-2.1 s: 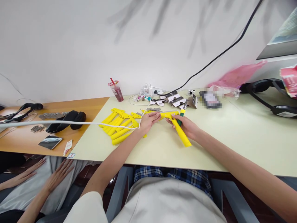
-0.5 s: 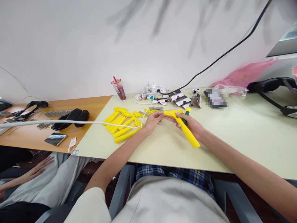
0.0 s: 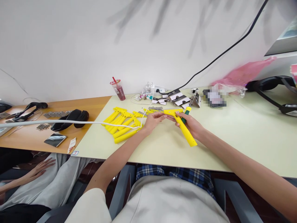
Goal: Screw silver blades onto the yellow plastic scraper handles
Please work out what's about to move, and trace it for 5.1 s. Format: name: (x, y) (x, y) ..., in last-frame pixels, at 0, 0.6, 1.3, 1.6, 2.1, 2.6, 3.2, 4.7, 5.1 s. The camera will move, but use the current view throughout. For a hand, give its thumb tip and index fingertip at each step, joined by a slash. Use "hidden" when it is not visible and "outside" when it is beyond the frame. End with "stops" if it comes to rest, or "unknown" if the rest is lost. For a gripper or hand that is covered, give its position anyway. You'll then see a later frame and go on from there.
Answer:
yellow plastic scraper: (182, 126) (180, 125) (188, 119) (183, 121) (175, 125) (174, 119) (164, 119) (158, 117) (153, 114)
green and yellow screwdriver: (186, 115) (186, 115) (198, 109) (190, 112) (181, 114) (212, 105) (198, 110) (181, 111) (176, 109)
left hand: (168, 116)/(167, 115) (168, 114)/(169, 105) (194, 116)/(194, 105) (187, 109)/(184, 107) (173, 108)/(172, 112) (180, 106)/(171, 107) (169, 107)/(163, 108) (157, 106)/(154, 108) (152, 104)/(149, 107)
right hand: (174, 112)/(173, 112) (175, 111)/(177, 111) (185, 106)/(185, 109) (179, 109)/(179, 109) (173, 114)/(172, 110) (196, 97)/(195, 99) (185, 106)/(188, 105) (171, 111)/(177, 116) (175, 107)/(179, 110)

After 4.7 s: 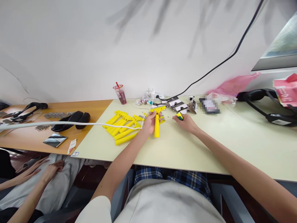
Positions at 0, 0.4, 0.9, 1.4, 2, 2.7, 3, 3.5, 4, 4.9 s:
yellow plastic scraper: (157, 121) (153, 118) (156, 121) (157, 124) (163, 129) (164, 130) stops
green and yellow screwdriver: (179, 116) (175, 114) (179, 116) (179, 114) (183, 111) (181, 113) (181, 113) (181, 113) (180, 114) (175, 110)
left hand: (157, 111)/(154, 113) (153, 109)/(150, 111) (156, 111)/(154, 113) (158, 113)/(155, 114) (168, 121)/(164, 120) (169, 122)/(164, 121) stops
right hand: (170, 116)/(176, 121) (174, 112)/(177, 116) (178, 109)/(183, 115) (180, 108)/(185, 113) (185, 102)/(191, 110) (181, 106)/(185, 112) (181, 106)/(185, 112) (180, 106)/(185, 113) (180, 107)/(184, 113) (170, 110)/(175, 111)

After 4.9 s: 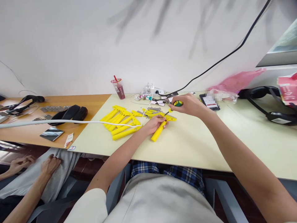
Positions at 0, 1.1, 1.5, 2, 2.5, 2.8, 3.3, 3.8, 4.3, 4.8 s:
green and yellow screwdriver: (174, 106) (166, 101) (165, 102) (165, 102) (164, 102) (165, 102) (165, 102) (164, 103) (163, 102) (165, 100)
right hand: (169, 105)/(174, 107) (163, 100)/(164, 99) (161, 104)/(162, 101) (162, 104)/(160, 100) (159, 104)/(159, 101) (162, 104)/(160, 101) (160, 104)/(162, 102) (158, 106)/(159, 101) (160, 107)/(158, 100) (162, 102)/(159, 96)

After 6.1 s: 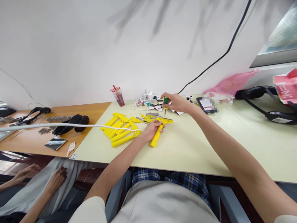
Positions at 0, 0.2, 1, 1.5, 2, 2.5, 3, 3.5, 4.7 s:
right hand: (163, 106)/(160, 100) (163, 104)/(160, 97) (162, 108)/(159, 101) (161, 109)/(158, 102) (161, 109)/(159, 102) (162, 108)/(160, 101) (162, 109)/(159, 102) (160, 111)/(165, 106) (163, 111)/(165, 106)

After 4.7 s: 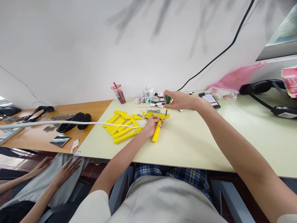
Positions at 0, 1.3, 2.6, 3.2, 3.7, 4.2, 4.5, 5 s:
yellow plastic scraper: (158, 127) (158, 126) (158, 127) (158, 127) (158, 126) (158, 125) (157, 123) (156, 120)
green and yellow screwdriver: (168, 102) (166, 103) (166, 103) (166, 102) (165, 102) (168, 100) (171, 99) (187, 77)
left hand: (162, 117)/(159, 115) (164, 117)/(160, 114) (164, 119)/(160, 116) (164, 118)/(160, 115) (163, 118)/(158, 115) (163, 115)/(156, 115) (166, 115)/(157, 113) (162, 111)/(154, 112)
right hand: (165, 107)/(167, 102) (162, 105)/(164, 102) (163, 105)/(162, 103) (162, 105)/(163, 103) (162, 106)/(162, 102) (159, 107)/(170, 97) (161, 104)/(177, 94) (178, 71)/(187, 70)

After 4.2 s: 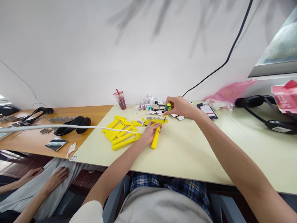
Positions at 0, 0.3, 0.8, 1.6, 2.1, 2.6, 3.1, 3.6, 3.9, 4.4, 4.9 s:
yellow plastic scraper: (157, 133) (156, 131) (156, 128) (155, 102) (168, 83) (166, 93) (169, 106) (168, 110) (172, 113) (169, 107) (171, 102)
green and yellow screwdriver: (168, 109) (171, 108) (186, 90) (183, 99) (182, 103) (187, 98) (189, 95) (190, 103) (178, 111) (178, 101) (179, 97)
black and white cardboard sleeve: (189, 107) (189, 107) (189, 107) (192, 108) (172, 110) (173, 104) (173, 101) (170, 99) (162, 93) (161, 92) (168, 86)
left hand: (163, 123)/(156, 123) (166, 123)/(157, 121) (161, 119)/(154, 120) (159, 92)/(155, 93) (171, 76)/(157, 76) (169, 86)/(157, 82) (175, 100)/(172, 99) (164, 100)/(164, 97) (156, 98)/(155, 96) (143, 78)/(159, 79) (164, 89)/(161, 80)
right hand: (159, 115)/(170, 107) (161, 112)/(176, 104) (178, 84)/(186, 84) (191, 109)/(195, 109) (175, 111)/(177, 113) (176, 101)/(179, 104) (174, 99)/(178, 102) (180, 85)/(173, 98) (165, 103)/(162, 114) (160, 96)/(165, 93) (165, 95)/(173, 87)

